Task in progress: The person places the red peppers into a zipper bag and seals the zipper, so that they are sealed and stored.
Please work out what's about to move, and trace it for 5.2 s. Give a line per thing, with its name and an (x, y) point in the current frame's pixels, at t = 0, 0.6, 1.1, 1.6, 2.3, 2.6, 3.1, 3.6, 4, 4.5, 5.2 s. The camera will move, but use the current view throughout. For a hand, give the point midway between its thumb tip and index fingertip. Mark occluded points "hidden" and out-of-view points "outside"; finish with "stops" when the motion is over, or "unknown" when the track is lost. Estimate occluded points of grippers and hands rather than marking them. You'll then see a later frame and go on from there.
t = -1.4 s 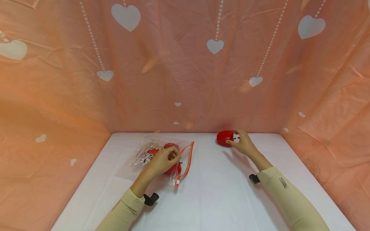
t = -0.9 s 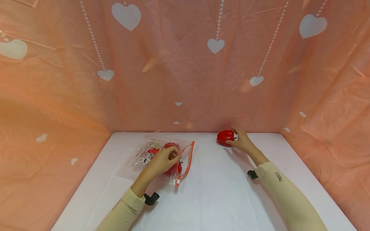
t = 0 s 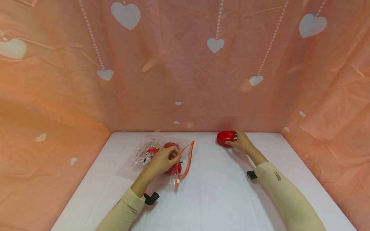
red bell pepper: (225, 138) (218, 143) (210, 149) (202, 154) (193, 158) (190, 159) (188, 160) (185, 162) (183, 161) (181, 161) (179, 160)
right hand: (227, 137) (221, 142) (213, 148) (205, 154) (196, 158) (194, 157) (193, 162) (191, 164) (188, 163) (185, 162) (180, 161)

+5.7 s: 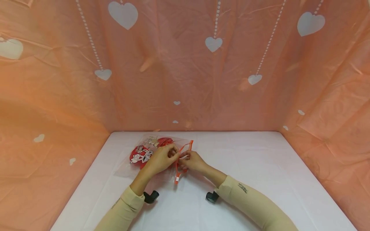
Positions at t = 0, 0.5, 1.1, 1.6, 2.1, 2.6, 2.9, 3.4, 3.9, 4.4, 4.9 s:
left hand: (177, 156) (177, 157) (175, 163) (171, 174) (168, 183) (167, 193) (168, 197) (168, 195) (170, 193) stops
right hand: (177, 160) (179, 160) (186, 168) (183, 178) (178, 185) (175, 186) (174, 186) stops

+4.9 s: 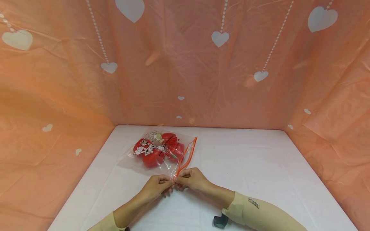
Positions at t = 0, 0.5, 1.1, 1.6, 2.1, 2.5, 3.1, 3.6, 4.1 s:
right hand: (173, 182) (174, 178) (179, 168) (182, 161) (182, 156) (181, 156) (184, 149) (187, 143) (192, 137)

